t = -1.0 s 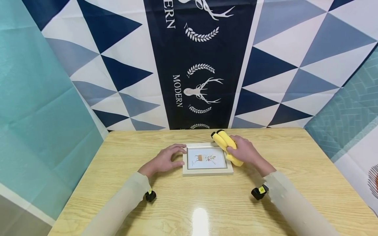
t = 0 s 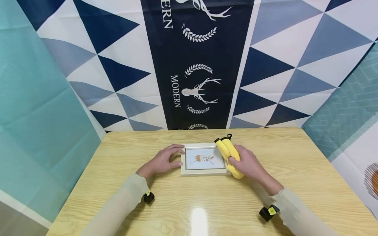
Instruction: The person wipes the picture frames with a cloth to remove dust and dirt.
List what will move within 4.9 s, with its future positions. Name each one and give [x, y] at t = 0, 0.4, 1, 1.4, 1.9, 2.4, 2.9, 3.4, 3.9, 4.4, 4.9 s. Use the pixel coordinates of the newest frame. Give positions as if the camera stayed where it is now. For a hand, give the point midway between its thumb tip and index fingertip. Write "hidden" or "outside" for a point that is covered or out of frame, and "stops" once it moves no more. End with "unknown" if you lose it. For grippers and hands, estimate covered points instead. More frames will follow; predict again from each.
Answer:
yellow cloth with black trim: [230, 157] [231, 159] [230, 159] [230, 155] [228, 148] [229, 146] [229, 149] [230, 155] [232, 160] [232, 159] [231, 154]
right hand: [237, 157] [237, 161] [236, 158] [235, 153] [233, 145] [233, 144] [234, 147] [236, 154] [238, 159] [237, 158] [236, 152]

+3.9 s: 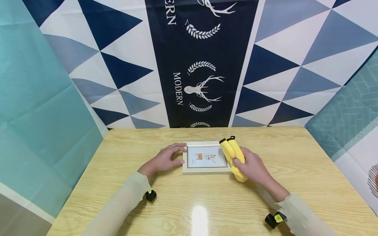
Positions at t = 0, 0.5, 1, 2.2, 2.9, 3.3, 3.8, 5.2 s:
yellow cloth with black trim: [234, 159] [234, 158] [233, 153] [231, 144] [233, 150] [232, 157] [224, 165] [217, 169]
right hand: [240, 158] [239, 157] [239, 151] [237, 141] [239, 148] [239, 158] [234, 170] [224, 176]

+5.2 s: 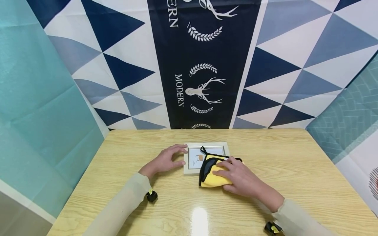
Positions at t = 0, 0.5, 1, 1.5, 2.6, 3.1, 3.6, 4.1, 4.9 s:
yellow cloth with black trim: [217, 171] [204, 172] [196, 172] [198, 172] [217, 171] [219, 171] [213, 172] [202, 173] [196, 173]
right hand: [225, 178] [211, 179] [203, 179] [205, 179] [225, 177] [227, 178] [221, 178] [209, 179] [204, 179]

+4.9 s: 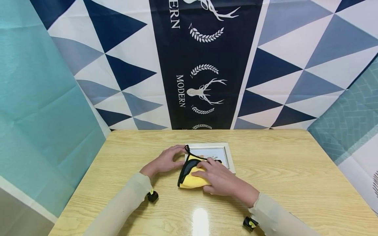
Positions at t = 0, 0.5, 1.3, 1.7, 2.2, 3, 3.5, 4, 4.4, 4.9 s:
yellow cloth with black trim: [197, 173] [202, 173] [219, 172] [221, 176] [218, 175] [218, 174] [218, 174] [213, 174] [205, 173] [198, 173]
right hand: [204, 179] [209, 180] [227, 179] [223, 184] [225, 172] [225, 173] [225, 172] [220, 173] [211, 172] [203, 172]

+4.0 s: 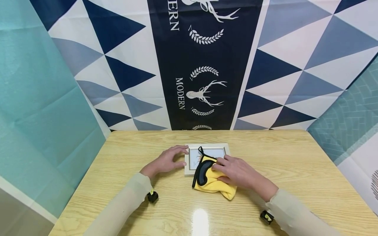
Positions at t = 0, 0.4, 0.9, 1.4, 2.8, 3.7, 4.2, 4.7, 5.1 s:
yellow cloth with black trim: [215, 176] [207, 176] [200, 176] [200, 177] [222, 178] [219, 178] [211, 178] [200, 179] [199, 179]
right hand: [222, 175] [213, 175] [205, 175] [201, 178] [225, 178] [220, 178] [213, 178] [202, 179] [201, 179]

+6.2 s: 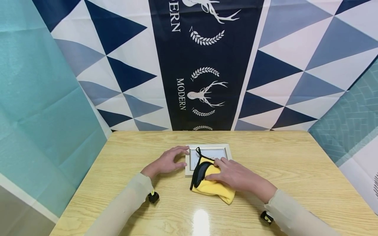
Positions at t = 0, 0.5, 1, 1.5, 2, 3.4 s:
yellow cloth with black trim: [214, 180] [222, 180] [221, 178] [221, 177] [233, 167] [254, 157]
right hand: [216, 179] [225, 181] [227, 185] [229, 183] [242, 173] [258, 162]

